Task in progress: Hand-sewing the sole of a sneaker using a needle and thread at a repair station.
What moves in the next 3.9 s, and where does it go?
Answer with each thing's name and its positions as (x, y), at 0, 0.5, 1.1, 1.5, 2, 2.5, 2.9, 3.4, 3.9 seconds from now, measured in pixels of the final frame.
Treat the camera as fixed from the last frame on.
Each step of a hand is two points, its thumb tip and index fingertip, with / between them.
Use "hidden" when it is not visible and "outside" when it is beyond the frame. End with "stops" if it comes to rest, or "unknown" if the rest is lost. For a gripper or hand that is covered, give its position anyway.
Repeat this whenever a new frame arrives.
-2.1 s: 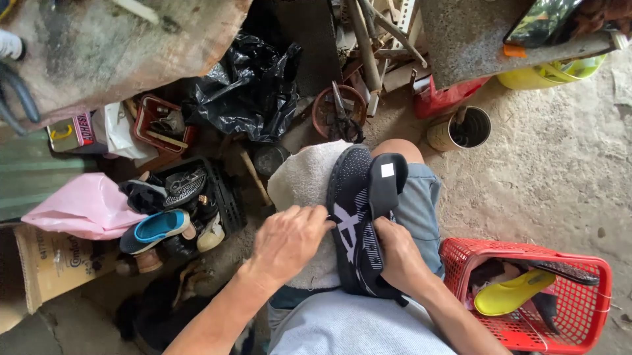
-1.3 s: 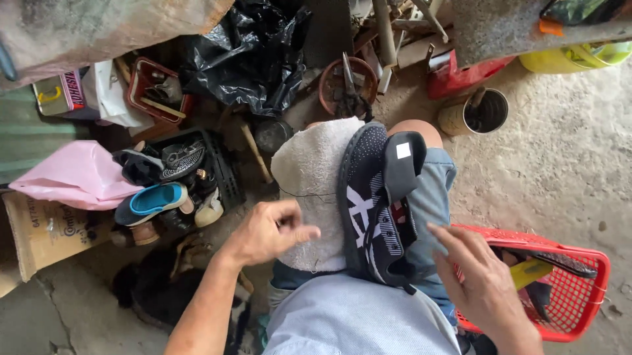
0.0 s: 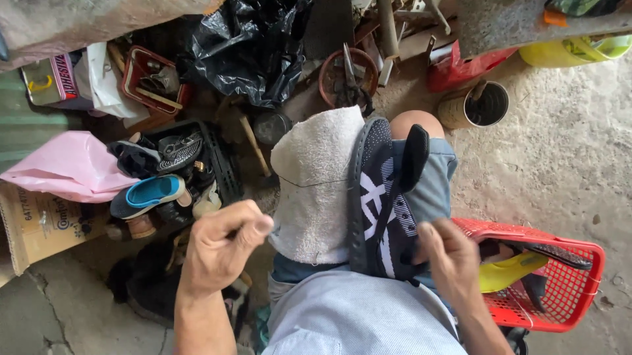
sewing awl with hooked needle: (235, 233) (343, 220) (160, 249) (88, 261) (342, 229) (363, 245) (332, 234) (341, 203) (338, 202)
black sewing thread: (308, 184) (315, 184) (310, 178) (306, 174) (301, 169) (299, 163) (299, 163) (304, 188) (304, 188)
left hand: (266, 228)/(264, 245) (354, 207)/(330, 223) (284, 255)/(278, 250) (96, 268)/(86, 276) (345, 206)/(348, 195) (355, 209)/(363, 192) (344, 210)/(350, 194) (317, 229)/(336, 209) (315, 228)/(337, 205)
right hand: (422, 228)/(419, 248) (469, 266)/(482, 285) (417, 247)/(420, 238) (470, 233)/(480, 255) (423, 223)/(413, 204) (407, 246)/(417, 254) (406, 249)/(407, 254) (375, 207)/(370, 212) (379, 208)/(375, 214)

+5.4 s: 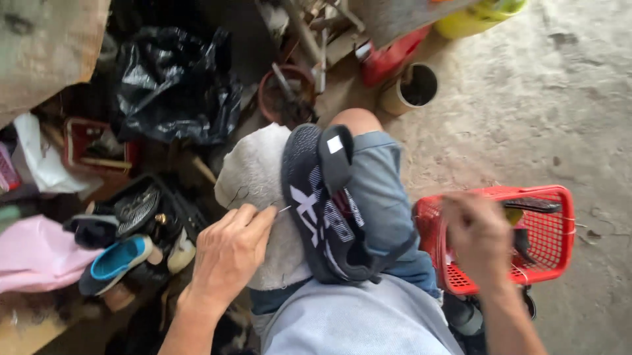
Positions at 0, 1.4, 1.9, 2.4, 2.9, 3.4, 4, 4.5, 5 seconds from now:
black sneaker with white logo: (324, 205) (315, 181) (319, 195) (323, 207) (332, 200) stops
sewing awl with hooked needle: (278, 211) hidden hidden hidden (242, 244) (291, 251) hidden hidden (293, 233)
black sewing thread: (247, 193) hidden hidden hidden (259, 209) (243, 219) (253, 225) (239, 209) (242, 189)
right hand: (447, 207)/(443, 199) (309, 209)/(304, 203) unknown

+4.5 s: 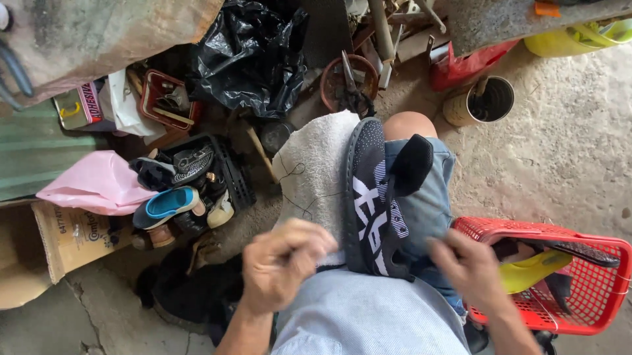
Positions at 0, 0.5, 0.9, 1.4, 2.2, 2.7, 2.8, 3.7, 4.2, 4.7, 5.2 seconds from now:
sewing awl with hooked needle: hidden (333, 224) (184, 267) (45, 307) (335, 254) (346, 252) (343, 249) (332, 211) (332, 208) (340, 199) (329, 202)
black sewing thread: (299, 192) (294, 171) (311, 216) (310, 208) (293, 202) (297, 202) (297, 201) (312, 205) (312, 205) (314, 211) (316, 217)
left hand: (322, 251)/(326, 253) (330, 210)/(325, 199) (316, 270)/(307, 279) outside (340, 227)/(350, 213) (342, 220)/(352, 205) (344, 221)/(351, 206) (311, 234)/(328, 211) (313, 232)/(330, 208) (317, 216)/(343, 198) (319, 207)/(327, 199)
right hand: (436, 243)/(457, 260) (475, 249)/(486, 248) (416, 229)/(402, 204) (424, 231)/(445, 244) (413, 226)/(393, 210) (400, 257)/(399, 263) (403, 260)/(401, 265) (370, 219)/(371, 224) (369, 221)/(369, 229) (366, 221)/(365, 229) (435, 232)/(426, 239)

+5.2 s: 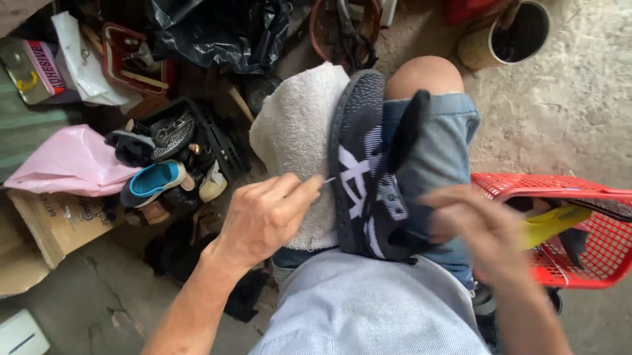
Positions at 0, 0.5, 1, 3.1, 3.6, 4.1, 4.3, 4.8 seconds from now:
sewing awl with hooked needle: (324, 182) (319, 185) (322, 190) hidden hidden (229, 207) (241, 205) (279, 199)
black sewing thread: (309, 204) (312, 211) hidden hidden hidden hidden hidden (288, 184)
left hand: (312, 190)/(321, 179) (295, 192)/(310, 183) (307, 199)/(313, 194) (339, 152)/(336, 161) (345, 163)/(336, 162) (250, 212)/(221, 217) (311, 212)/(274, 209) (309, 195)/(302, 176)
right hand: (449, 209)/(438, 217) (416, 250)/(418, 242) (428, 256)/(419, 246) unknown

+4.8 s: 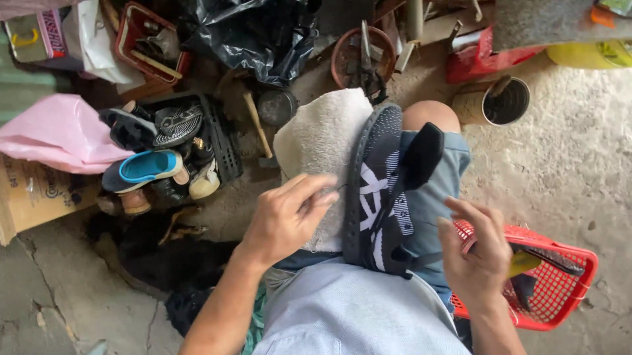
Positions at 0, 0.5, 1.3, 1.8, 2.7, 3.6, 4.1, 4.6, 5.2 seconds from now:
black sneaker with white logo: (383, 192) (384, 188) (386, 193) (386, 193) (431, 211) (404, 205) (386, 193) stops
sewing awl with hooked needle: (308, 202) (336, 230) (329, 221) (324, 214) (383, 245) (343, 222) (79, 227) (221, 178) (353, 253)
black sewing thread: (334, 188) (320, 195) (318, 198) (352, 205) (398, 207) (383, 205) (297, 186) (319, 186) (325, 184)
left hand: (337, 203)/(335, 184) (356, 228)/(332, 238) (333, 218)/(314, 226) (354, 217)/(339, 222) (418, 249)/(419, 241) (366, 221)/(370, 221) (83, 226)/(94, 233) (231, 192)/(225, 187) (355, 218)/(362, 201)
right hand: (446, 220)/(453, 203) (372, 217)/(377, 173) (413, 233)/(413, 206) (427, 257)/(415, 247) (430, 250)/(427, 262) (401, 240)/(401, 256) (429, 244)/(420, 232) (437, 267)/(430, 261) (520, 262)/(515, 260)

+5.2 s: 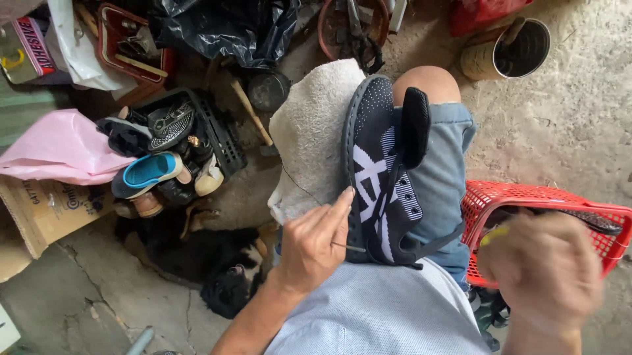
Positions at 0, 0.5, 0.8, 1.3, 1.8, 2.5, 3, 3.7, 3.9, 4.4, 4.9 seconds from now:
black sneaker with white logo: (383, 175) (383, 175) (383, 175) (383, 177) (376, 175) (374, 168) (374, 159) (364, 190) stops
sewing awl with hooked needle: (344, 247) (350, 245) (336, 240) (332, 225) (328, 210) (332, 192) (335, 178) (321, 194) (322, 197) (323, 201) (329, 195)
black sewing thread: (296, 183) (301, 179) (299, 183) (302, 204) (302, 204) (302, 204) hidden hidden hidden hidden hidden
left hand: (344, 209)/(349, 191) (343, 200)/(352, 186) (336, 203)/(344, 187) (304, 247)/(307, 222) (308, 234)/(325, 214) (314, 222)/(330, 191) (311, 197)/(343, 178) (301, 204)/(316, 196) (303, 209)/(317, 199) (304, 212)/(315, 206) (311, 205)/(318, 205)
right hand: (528, 243)/(522, 242) (418, 243)/(442, 263) (423, 246)/(435, 255) (372, 214)/(390, 232) (367, 217)/(368, 225) (366, 212)/(369, 219) (367, 202)/(378, 214) (526, 228)/(538, 218) (433, 222)/(429, 208) (420, 224)/(418, 218) (417, 250)/(406, 251)

